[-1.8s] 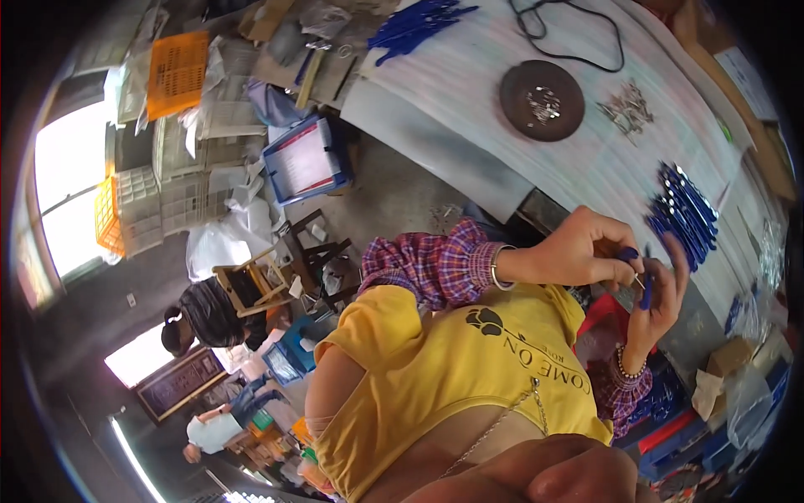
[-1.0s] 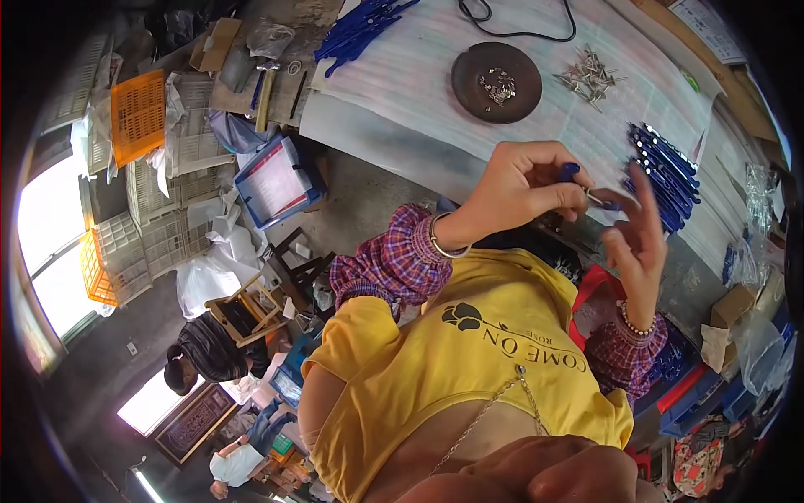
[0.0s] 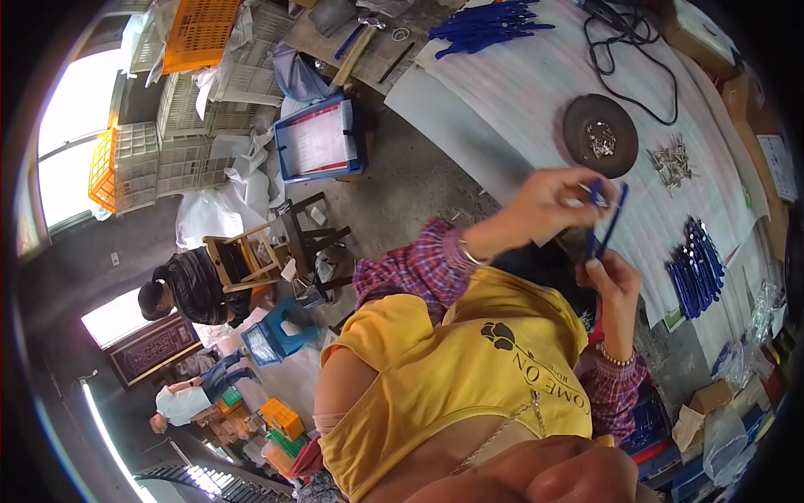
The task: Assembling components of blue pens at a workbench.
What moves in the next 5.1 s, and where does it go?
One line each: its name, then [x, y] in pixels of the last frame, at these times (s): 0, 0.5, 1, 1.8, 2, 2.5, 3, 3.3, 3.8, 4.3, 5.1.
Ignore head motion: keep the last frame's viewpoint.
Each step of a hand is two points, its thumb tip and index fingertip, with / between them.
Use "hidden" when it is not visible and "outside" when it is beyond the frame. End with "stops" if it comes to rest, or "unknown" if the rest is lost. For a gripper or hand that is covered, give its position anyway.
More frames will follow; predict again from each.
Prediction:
blue two-legged plastic assembly: [601, 226] [504, 162] [509, 163] [530, 177] [540, 185] [537, 184] [523, 168] [486, 144] [528, 177] [539, 183] [496, 151]
left hand: [595, 218]/[607, 189] [472, 163]/[478, 146] [475, 163]/[477, 156] [490, 177]/[485, 168] [497, 183]/[497, 175] [501, 181]/[503, 175] [491, 172]/[494, 160] [456, 152]/[455, 145] [491, 173]/[493, 167] [505, 179]/[504, 172] [464, 153]/[462, 148]
right hand: [595, 256]/[586, 257] [537, 197]/[541, 183] [534, 199]/[538, 189] [555, 207]/[557, 197] [562, 216]/[564, 206] [564, 215]/[567, 208] [550, 203]/[552, 192] [520, 178]/[522, 166] [557, 211]/[558, 202] [569, 216]/[570, 207] [532, 185]/[531, 174]

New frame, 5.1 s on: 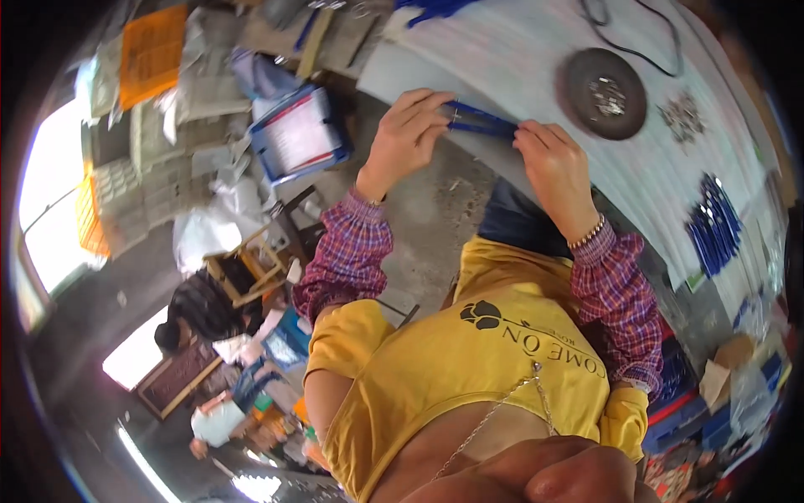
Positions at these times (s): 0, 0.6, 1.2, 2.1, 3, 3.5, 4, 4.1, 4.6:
blue two-legged plastic assembly: [482, 122] [482, 125] [500, 134] [537, 154] [511, 141] [535, 155] [520, 151] [520, 151] [563, 180]
left hand: [446, 130]/[444, 125] [449, 131]/[449, 126] [465, 138]/[464, 133] [497, 147]/[497, 145] [467, 137]/[469, 138] [493, 146]/[497, 146] [479, 145]/[480, 141] [479, 144]/[484, 138] [547, 145]/[562, 138]
right hand: [528, 153]/[525, 142] [530, 155]/[528, 143] [545, 161]/[544, 151] [575, 179]/[575, 170] [553, 170]/[550, 159] [573, 184]/[573, 175] [557, 180]/[557, 170] [557, 179]/[557, 170] [574, 223]/[588, 188]

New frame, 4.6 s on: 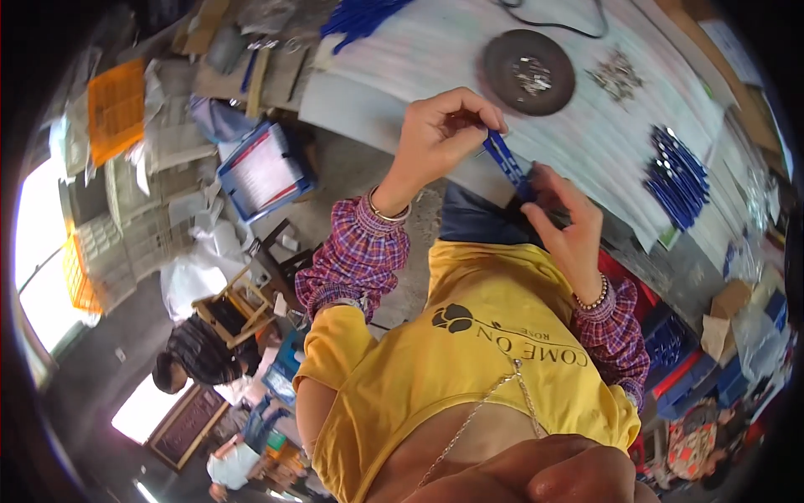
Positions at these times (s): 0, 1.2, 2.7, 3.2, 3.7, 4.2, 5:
blue two-legged plastic assembly: [507, 165] [586, 173] [567, 185] stops
left hand: [484, 133]/[496, 123] [591, 174]/[594, 145] [583, 173]/[570, 168] [580, 176]/[565, 176] [580, 173]/[565, 170] [577, 171]/[563, 175] [569, 184]/[572, 156]
right hand: [529, 206]/[537, 168] [581, 194]/[568, 184] [562, 204]/[549, 199] [561, 206]/[549, 200] [563, 206]/[550, 197] stops

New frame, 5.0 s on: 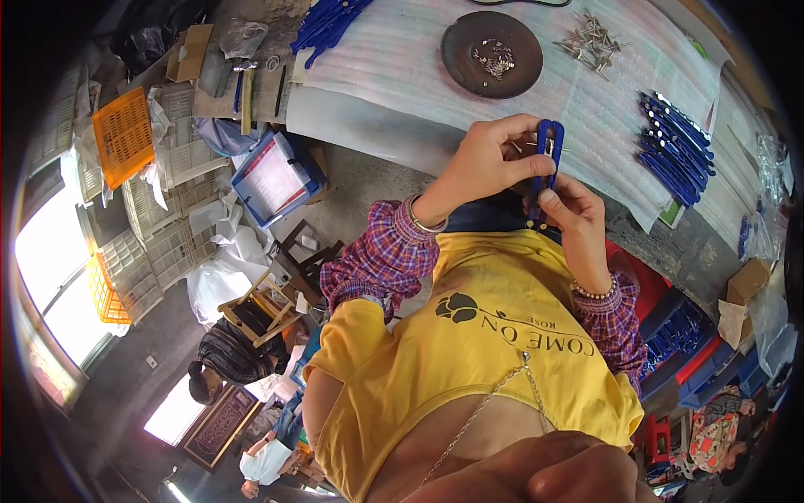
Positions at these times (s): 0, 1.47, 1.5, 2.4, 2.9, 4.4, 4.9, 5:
blue two-legged plastic assembly: [544, 172] [542, 197] [540, 195] [426, 135] [435, 137] [419, 133] [441, 139] [418, 136]
left hand: [547, 166]/[550, 136] [542, 174]/[553, 152] [540, 172]/[551, 152] [389, 129]/[385, 119] [406, 147]/[399, 137] [388, 143]/[384, 139] [406, 145]/[405, 141] [388, 144]/[382, 138]
right hand: [546, 191]/[535, 178] [552, 186]/[548, 176] [550, 185]/[546, 175] [466, 150]/[460, 134] [479, 161]/[472, 146] [465, 147]/[458, 136] [488, 155]/[484, 145] [463, 153]/[458, 143]

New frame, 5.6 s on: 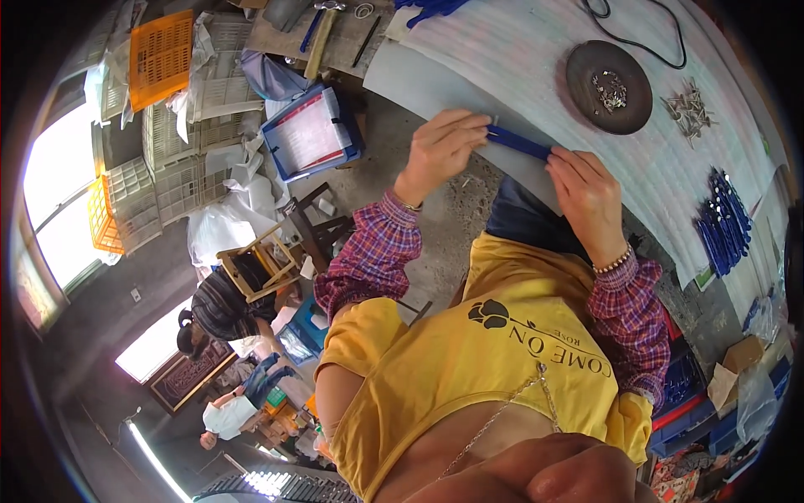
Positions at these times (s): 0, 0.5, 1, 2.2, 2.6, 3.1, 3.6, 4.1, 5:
blue two-legged plastic assembly: [518, 142] [549, 158] [576, 172] [612, 205] [607, 207] [606, 205] [604, 205] [592, 201] [599, 208]
left hand: [478, 136]/[483, 133] [509, 148]/[520, 138] [556, 136]/[569, 128] [616, 196]/[629, 168] [616, 196]/[629, 168] [615, 192]/[624, 165] [611, 195]/[620, 162] [564, 121]/[583, 106] [571, 105]/[577, 99]
right hand: [559, 172]/[559, 162] [585, 185]/[588, 177] [592, 219]/[605, 184] [604, 220]/[592, 215] [601, 220]/[590, 215] [598, 222]/[586, 214] [597, 221]/[587, 217] [591, 223]/[579, 210] [595, 226]/[585, 213]

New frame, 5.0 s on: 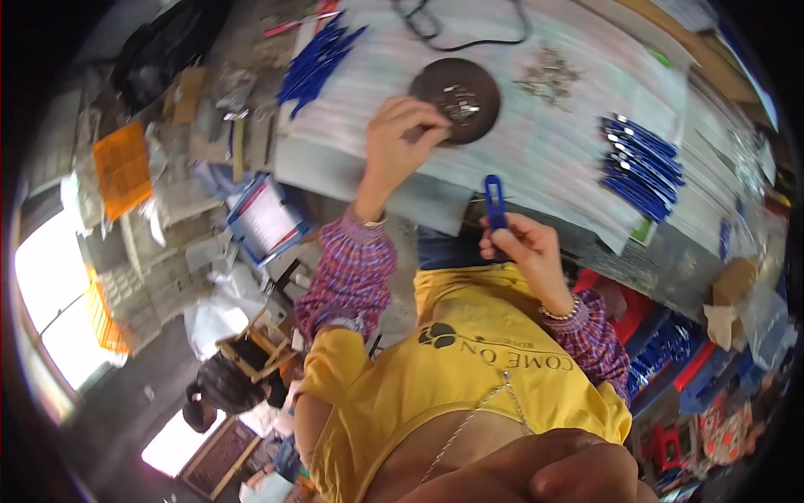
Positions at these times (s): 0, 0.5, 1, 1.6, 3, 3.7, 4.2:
blue two-legged plastic assembly: [496, 214] [499, 216] [500, 218] [590, 294] [590, 295] [582, 292] [592, 294]
small silver nut: hidden [449, 117] [441, 138] hidden hidden hidden hidden
left hand: [440, 132]/[442, 124] [440, 124]/[441, 115] [435, 141]/[438, 131] [585, 240]/[590, 237] [594, 261]/[601, 260] stops
right hand: [496, 232]/[485, 224] [498, 231]/[487, 223] [498, 231]/[487, 225] [585, 300]/[579, 289] unknown

